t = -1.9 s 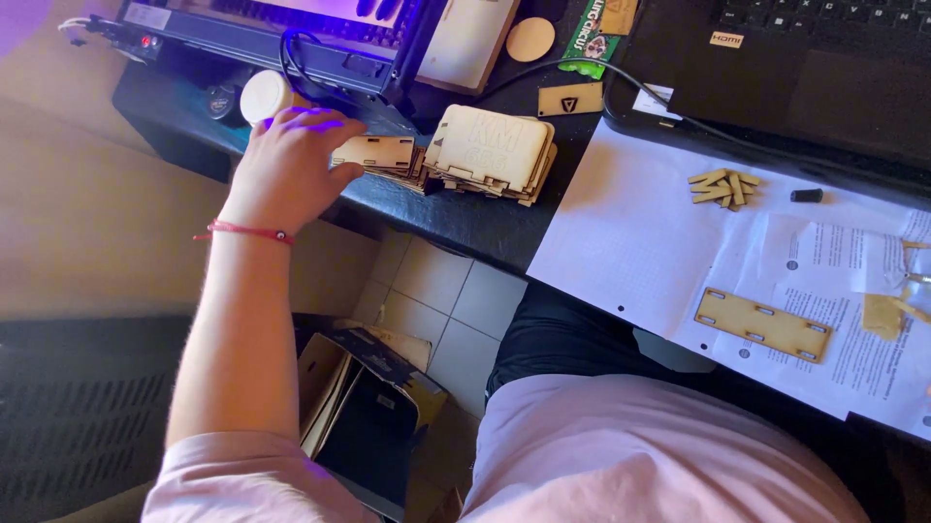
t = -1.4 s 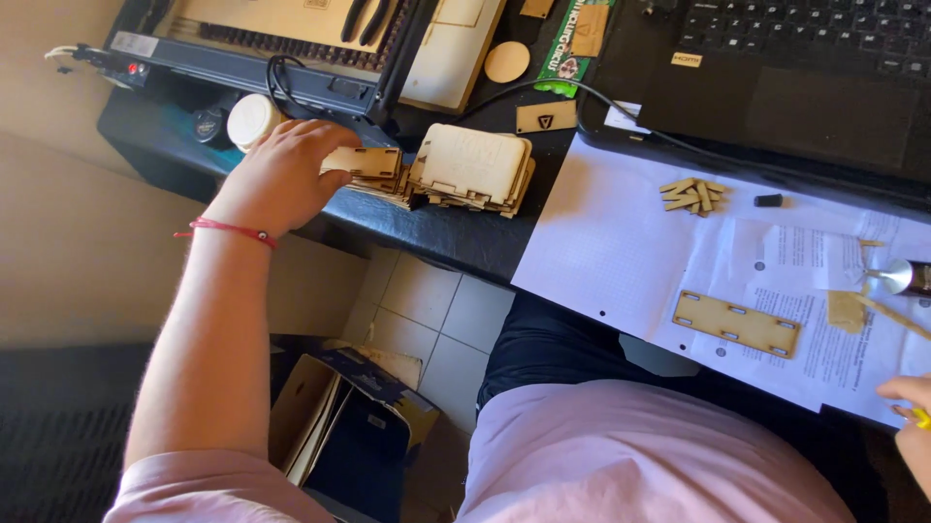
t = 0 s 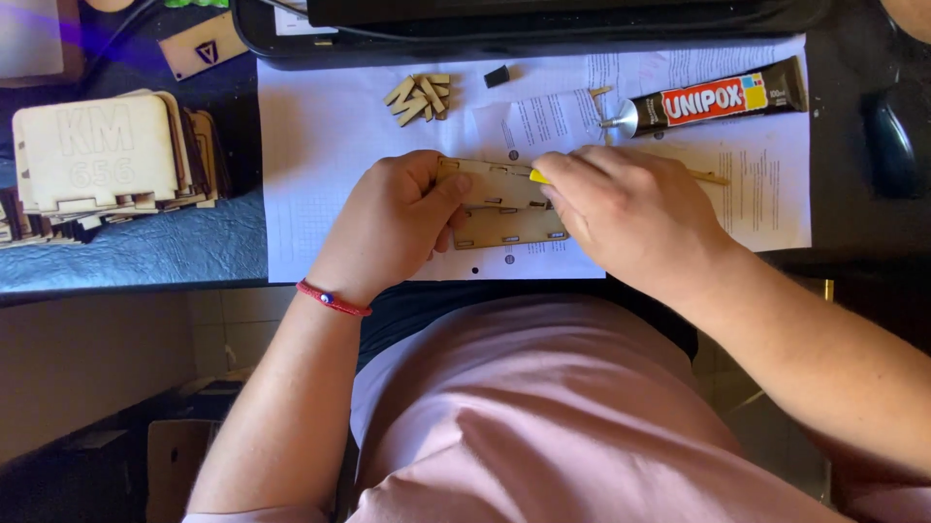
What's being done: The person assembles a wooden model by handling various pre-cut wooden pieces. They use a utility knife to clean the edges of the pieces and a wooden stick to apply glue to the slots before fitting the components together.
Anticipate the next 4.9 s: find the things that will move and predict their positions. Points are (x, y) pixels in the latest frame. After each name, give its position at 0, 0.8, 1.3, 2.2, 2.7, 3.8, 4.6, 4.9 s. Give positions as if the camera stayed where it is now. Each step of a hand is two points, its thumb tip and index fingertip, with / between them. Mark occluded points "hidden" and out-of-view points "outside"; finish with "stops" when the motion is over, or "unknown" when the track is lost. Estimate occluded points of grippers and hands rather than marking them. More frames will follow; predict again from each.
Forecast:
slotted rectangular wooden panel: (492, 185) (490, 183) (492, 184) (497, 183) (492, 187) (496, 185) (554, 261) (470, 198)
yellow utility knife: (544, 177) (535, 176) (548, 181) (512, 176) (497, 177) (655, 224) (620, 269) (642, 246)
left hand: (456, 178)/(464, 217) (454, 179)/(455, 219) (462, 179)/(446, 221) (478, 213)/(476, 160) (475, 213)/(483, 165) (458, 204)/(466, 162) (558, 296)/(577, 269) (478, 242)/(473, 172)
right hand: (555, 185)/(543, 171) (553, 183)/(542, 173) (570, 185)/(551, 172) (526, 173)/(521, 175) (514, 173)/(509, 176) (651, 226)/(638, 195) (574, 234)/(578, 244) (609, 261)/(616, 212)

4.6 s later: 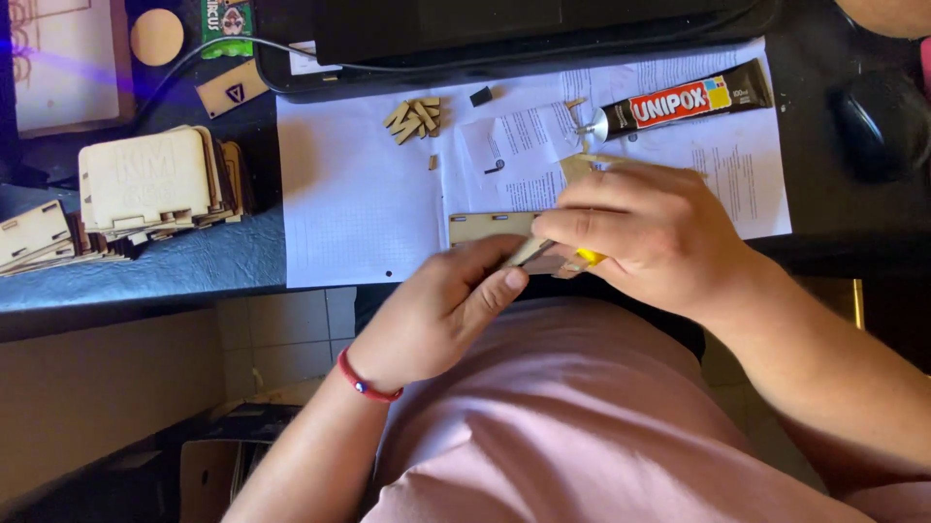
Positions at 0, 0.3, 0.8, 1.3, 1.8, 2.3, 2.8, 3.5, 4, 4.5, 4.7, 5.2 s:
slotted rectangular wooden panel: (535, 254) (460, 205) (498, 178) (499, 178) (493, 181) (503, 185) (503, 185) (503, 185) (497, 190) (403, 163) (446, 185) (509, 179)
yellow utility knife: (591, 256) (630, 240) (639, 229) (634, 221) (717, 170) stops
thin wooden stick: (640, 164) (640, 164) (640, 164) (640, 164) (641, 154) (638, 162) (650, 159) (668, 155) stops
left hand: (523, 274)/(550, 257) (463, 239)/(457, 179) (483, 205)/(507, 147) (492, 180)/(496, 160) (477, 182)/(485, 149) (418, 188)/(443, 162) (431, 165)/(424, 176) (547, 99)/(562, 99) (480, 202)/(470, 175) (374, 181)/(358, 176) (413, 193)/(404, 183) (476, 172)/(470, 161)
right hand: (544, 226)/(547, 233) (591, 255)/(593, 209) (644, 235)/(605, 225) (641, 231)/(606, 225) (648, 165)/(641, 157) (644, 166)/(644, 158) (691, 166)/(691, 154) (722, 198)/(721, 187) (588, 262)/(590, 252) (515, 171)/(514, 181) (524, 173)/(528, 175) (822, 33)/(820, 28)

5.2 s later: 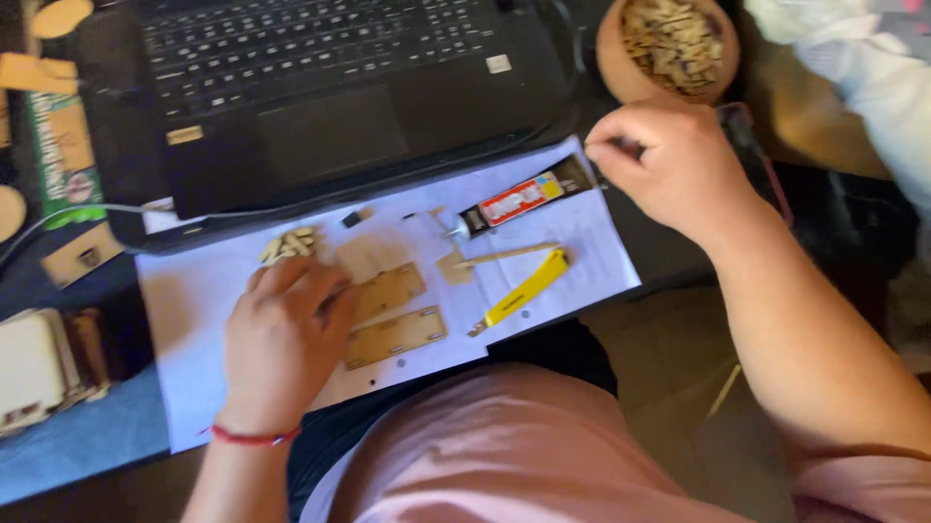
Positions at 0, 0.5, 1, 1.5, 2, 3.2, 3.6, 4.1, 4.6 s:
slotted rectangular wooden panel: (381, 293) (387, 287) (387, 287) (375, 295) (406, 279) (406, 279) (406, 279) (367, 299) (364, 269)
thin wooden stick: (509, 254) (509, 254) (509, 254) (486, 257) (467, 255) (461, 256) (462, 265) (456, 258) (440, 267)
left hand: (351, 290)/(342, 282) (395, 216)/(384, 232) (368, 293)/(368, 274) (360, 316)/(354, 291) (445, 282)/(402, 234) (448, 281)/(403, 229) (347, 332)/(322, 274) (334, 336)/(321, 305) (326, 308)/(334, 302)
right hand: (594, 144)/(590, 141) (448, 174)/(435, 165) (525, 246)/(521, 234) (506, 245)/(507, 259) (495, 255)/(506, 277) (498, 257)/(495, 268) (482, 258)/(491, 278) (481, 245)/(481, 274) (476, 250)/(483, 281)

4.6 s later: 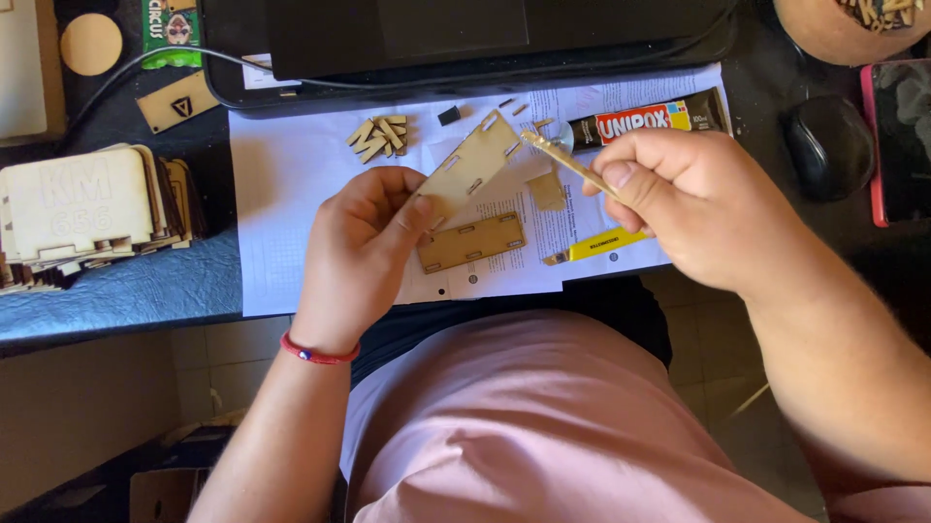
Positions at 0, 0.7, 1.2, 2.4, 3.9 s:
slotted rectangular wooden panel: (465, 171) (498, 188) (493, 190) (498, 203) (517, 192)
thin wooden stick: (579, 170) (565, 174) (558, 186) (564, 193) (530, 241)
left hand: (424, 202)/(431, 199) (459, 232)/(461, 225) (455, 227)/(457, 221) (457, 243)/(460, 233) (477, 265)/(492, 219)
right hand: (607, 167)/(604, 205) (598, 188)/(582, 167) (588, 201)/(582, 187) (598, 212)/(590, 199) (561, 248)/(549, 243)

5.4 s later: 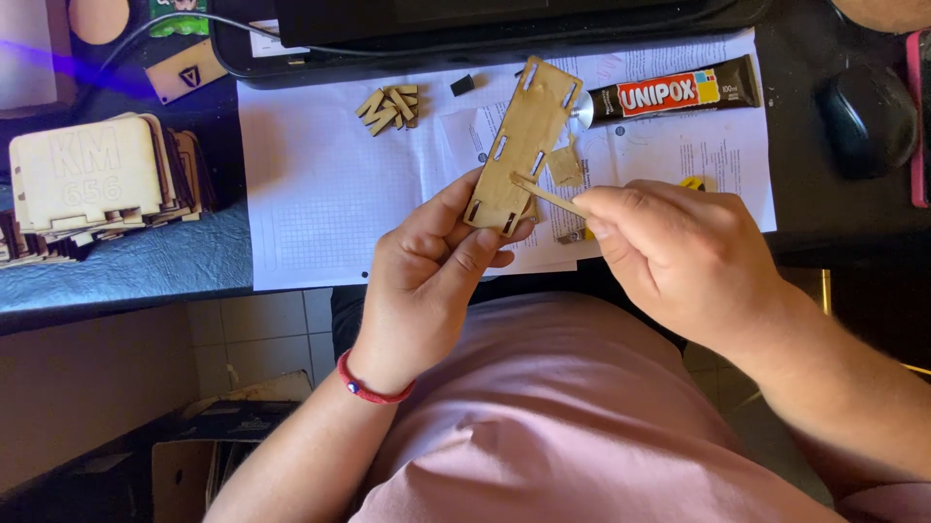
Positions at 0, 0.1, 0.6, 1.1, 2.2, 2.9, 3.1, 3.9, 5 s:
slotted rectangular wooden panel: (522, 145) (521, 142) (536, 144) (529, 136) (542, 147) (535, 141) (541, 142) (536, 161) (539, 190)
thin wooden stick: (560, 202) (559, 207) (556, 208) (546, 224) (586, 224) (563, 240) (571, 236) (620, 157) (608, 173)
left hand: (492, 234)/(494, 165) (494, 230)/(498, 164) (483, 228)/(509, 183) (485, 228)/(498, 176) (486, 233)/(511, 186) (484, 232)/(501, 183) (486, 232)/(503, 182) (487, 242)/(516, 202) (483, 255)/(512, 221)
right hand: (604, 212)/(585, 200) (595, 216)/(579, 210) (592, 210)/(574, 204) (598, 224)/(572, 218) (625, 225)/(612, 212) (610, 241)/(589, 232) (614, 236)/(600, 225) (662, 171)/(649, 161) (653, 175)/(637, 177)

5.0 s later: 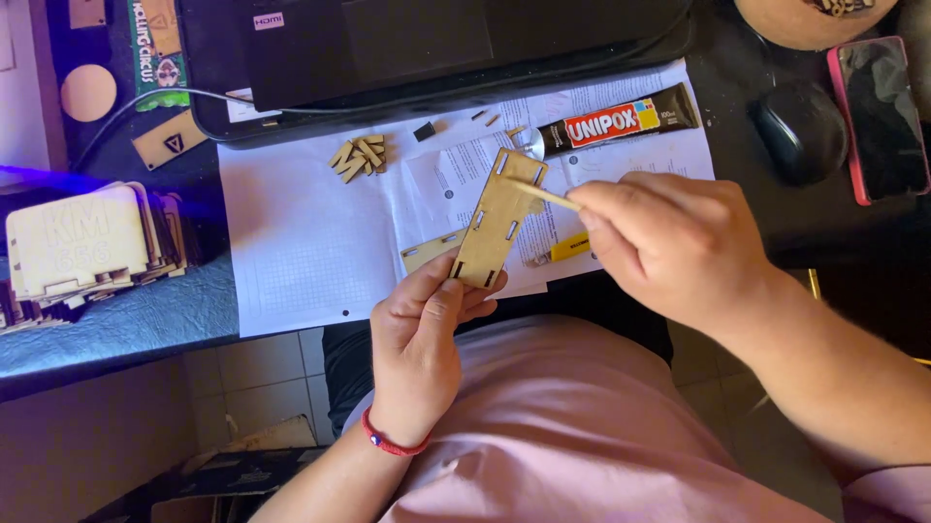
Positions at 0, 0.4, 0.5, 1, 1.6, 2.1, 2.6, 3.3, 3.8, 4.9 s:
slotted rectangular wooden panel: (498, 219) (499, 228) (472, 231) (358, 270) (374, 287) (370, 298) (364, 303) (335, 341) (360, 362) (393, 386)
thin wooden stick: (554, 199) (558, 229) (539, 215) (449, 281) (404, 270) (405, 269) (412, 276) (416, 324) (413, 380) (442, 415)
left hand: (451, 283)/(476, 249) (444, 283)/(466, 252) (419, 283)/(448, 247) (293, 285)/(323, 260) (362, 340)/(335, 302) (361, 350)/(332, 317) (357, 354)/(323, 321) (250, 366)/(273, 291) (272, 375)/(322, 291) (309, 378)/(376, 296)
right hand: (594, 197)/(579, 201) (593, 226)/(580, 223) (577, 219)/(559, 214) (484, 299)/(473, 273) (454, 288)/(414, 273) (451, 284)/(419, 276) (459, 284)/(427, 281) (478, 310)/(437, 317) (469, 371)/(426, 372) (506, 364)/(461, 395)

